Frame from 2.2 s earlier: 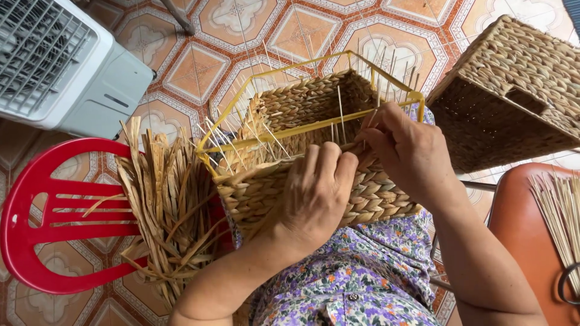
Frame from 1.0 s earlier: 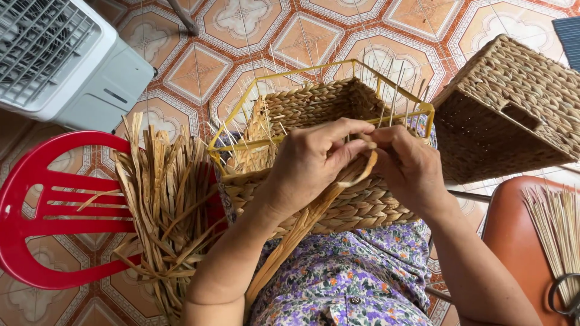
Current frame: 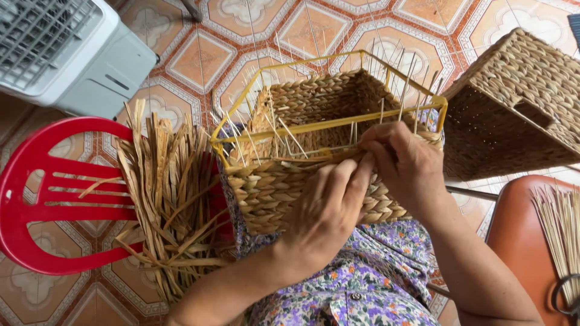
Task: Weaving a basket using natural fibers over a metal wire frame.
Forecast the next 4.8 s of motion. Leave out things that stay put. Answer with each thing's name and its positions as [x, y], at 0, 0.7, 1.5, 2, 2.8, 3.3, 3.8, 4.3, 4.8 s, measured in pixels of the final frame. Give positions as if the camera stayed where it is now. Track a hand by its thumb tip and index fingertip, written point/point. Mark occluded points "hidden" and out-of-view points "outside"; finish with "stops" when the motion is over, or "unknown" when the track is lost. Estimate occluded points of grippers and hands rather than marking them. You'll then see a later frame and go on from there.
wide dried fiber strand: [308, 163] [290, 199] [293, 207] [307, 226] [202, 220] [195, 214] [186, 243] [224, 267] [214, 272]
thin dried fiber strand: hidden [319, 154] [345, 200] [362, 229] [357, 227] [334, 168] [325, 125] [304, 139] [314, 146]
left hand: [354, 189]/[367, 156] [284, 140]/[302, 151] [343, 164]/[347, 140] [352, 173]/[345, 153] [370, 218]/[330, 186] [321, 175]/[319, 172] [306, 179]/[284, 161] [337, 206]/[335, 197] [330, 186]/[327, 177]
right hand: [368, 141]/[372, 139] [360, 162]/[360, 147] [369, 150]/[370, 139] [376, 148]/[373, 140] [365, 157]/[370, 143] [355, 182]/[345, 160] [347, 158]/[349, 141] [345, 162]/[343, 152] [374, 175]/[341, 150]

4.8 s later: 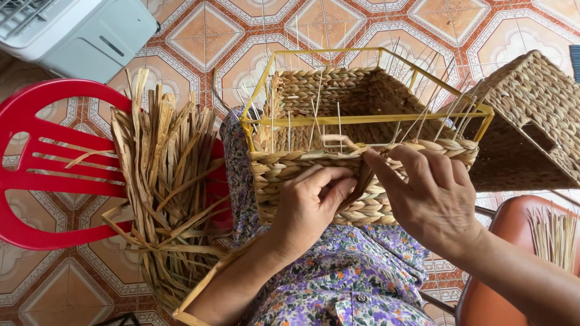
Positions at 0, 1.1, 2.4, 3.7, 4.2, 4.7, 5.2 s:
partly woven basket on yellow wire frame: [358, 140] [356, 141] [357, 142] [359, 144] [353, 142] [357, 143] [341, 144]
wide dried fiber strand: [227, 258] [229, 241] [230, 250] [346, 199] stops
thin dried fiber strand: [340, 140] [365, 179] [369, 170] [354, 169] [339, 174] [343, 164] [325, 170]
left hand: [351, 182]/[349, 173] [361, 165]/[365, 158] [364, 180]/[364, 167] [362, 177]/[346, 165] [332, 186]/[317, 186] [351, 180]/[329, 167] [321, 181]/[298, 189]
right hand: [397, 176]/[369, 147] [363, 150]/[352, 154] [365, 158]/[359, 164] [354, 165]/[333, 154] [409, 87]/[397, 82] [396, 168]/[419, 140] [358, 161]/[397, 136]

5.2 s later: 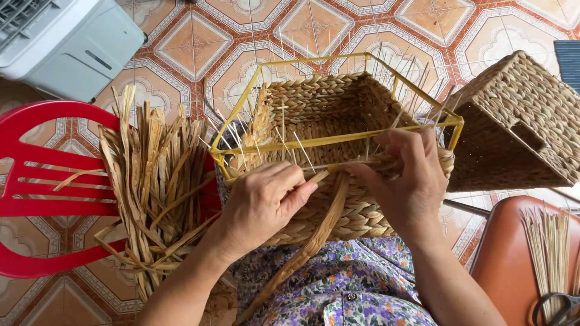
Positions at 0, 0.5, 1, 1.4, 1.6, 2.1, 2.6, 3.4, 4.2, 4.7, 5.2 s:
partly woven basket on yellow wire frame: [333, 149] [346, 149] [349, 148] [354, 142] [355, 146] [352, 145] [352, 145] [355, 146] [358, 146] [357, 145] [366, 146]
wide dried fiber strand: [313, 243] [349, 177] [148, 215] [175, 127] [185, 142] [234, 177] [233, 192] [289, 172] [320, 183] [296, 210] [280, 229]
left hand: [315, 187]/[293, 196] [313, 204]/[305, 170] [266, 205]/[268, 170] [323, 192]/[313, 181] [329, 162]/[326, 155] [297, 181]/[275, 160] [336, 201]/[305, 191] [301, 189]/[285, 168] [309, 177]/[304, 174] [291, 170]/[282, 165] [245, 182]/[243, 169]
right hand: [352, 165]/[388, 139] [400, 159]/[396, 154] [333, 182]/[330, 164] [343, 160]/[344, 149] [350, 160]/[351, 145] [328, 174]/[328, 161] [330, 164]/[336, 159] [322, 167]/[322, 158] [324, 165]/[323, 157] [309, 174]/[304, 162] [328, 159]/[333, 155]

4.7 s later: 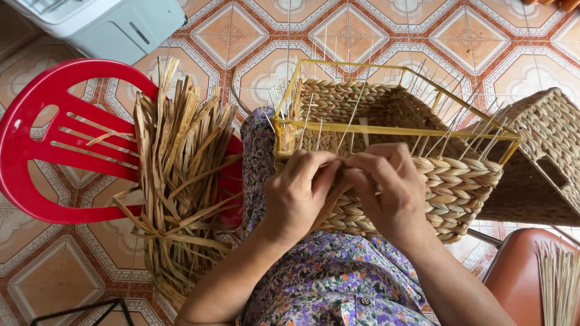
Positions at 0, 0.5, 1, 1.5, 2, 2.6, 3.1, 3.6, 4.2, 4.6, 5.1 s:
wide dried fiber strand: [331, 201] [310, 218] [314, 220] [314, 220] [314, 220] [314, 220] [314, 220] [333, 209] [355, 184] [359, 169] [321, 157]
long dried fiber strand: hidden hidden hidden hidden [152, 132] [63, 131] [144, 105] [274, 178] [260, 186] [355, 160] [300, 179]
left hand: [336, 161]/[330, 154] [288, 165]/[289, 153] [158, 153]/[155, 150] [165, 142]/[161, 143] [178, 139]/[170, 137] [5, 97]/[32, 83] [112, 117]/[117, 116] [368, 178]/[378, 157] [361, 165]/[355, 158] [336, 182]/[346, 167] [325, 172]/[325, 153]
right hand: [352, 168]/[352, 154] [371, 157]/[379, 153] [458, 191]/[449, 189] [443, 199]/[439, 203] [427, 199]/[428, 201] [422, 195]/[422, 195] [413, 184]/[417, 179] [382, 168]/[392, 165] [372, 189]/[380, 183] [375, 146]/[381, 143] [343, 170]/[346, 151]

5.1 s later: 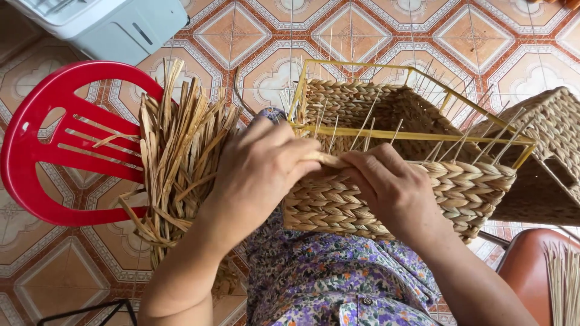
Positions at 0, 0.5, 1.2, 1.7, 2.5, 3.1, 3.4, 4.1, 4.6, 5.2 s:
partly woven basket on yellow wire frame: [401, 154] [404, 148] [403, 148] [407, 150] [406, 148] [408, 149] [405, 151] [410, 148] stops
wide dried fiber strand: [322, 159] [248, 138] [316, 156] [261, 159] [201, 161] [330, 236] [246, 233] [315, 174] [222, 174] [274, 224]
long dried fiber strand: [300, 182] [243, 202] [237, 185] [334, 163] [212, 197] [331, 153] [325, 156] [309, 164] [151, 113] [252, 66]
left hand: [325, 175]/[325, 156] [333, 165]/[335, 156] [320, 178]/[306, 154] [335, 171]/[326, 168] [336, 206]/[317, 180] [335, 158]/[327, 158] [327, 188]/[322, 179] [300, 186]/[293, 173] [286, 208]/[270, 188] [301, 149]/[304, 138]
right hand: [344, 173]/[346, 153] [358, 153]/[359, 144] [348, 161]/[345, 152] [353, 152]/[358, 151] [335, 157]/[338, 146] [354, 161]/[353, 144] [330, 159]/[330, 150] [351, 166]/[356, 156] [314, 160]/[317, 151] [334, 145]/[331, 138]

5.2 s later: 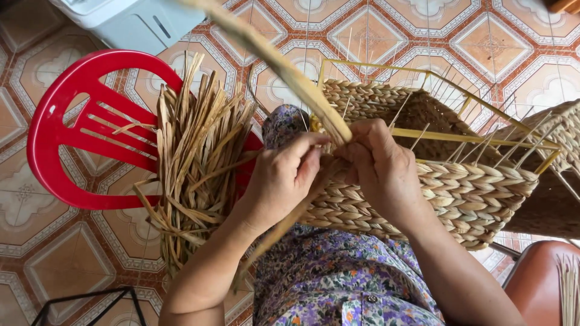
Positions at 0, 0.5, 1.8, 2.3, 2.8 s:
wide dried fiber strand: [285, 222] [209, 143] [209, 188] [287, 187] [279, 185]
long dried fiber strand: [276, 63] [323, 163] [246, 79] [421, 100] [378, 90]
left hand: [320, 148]/[323, 137] [335, 170]/[317, 149] [302, 176]/[288, 163] [302, 138]/[300, 129] [287, 126]/[282, 124]
right hand: [353, 146]/[350, 138] [335, 154]/[329, 142] [321, 150]/[327, 135] [329, 173]/[319, 137] [348, 186]/[336, 166]

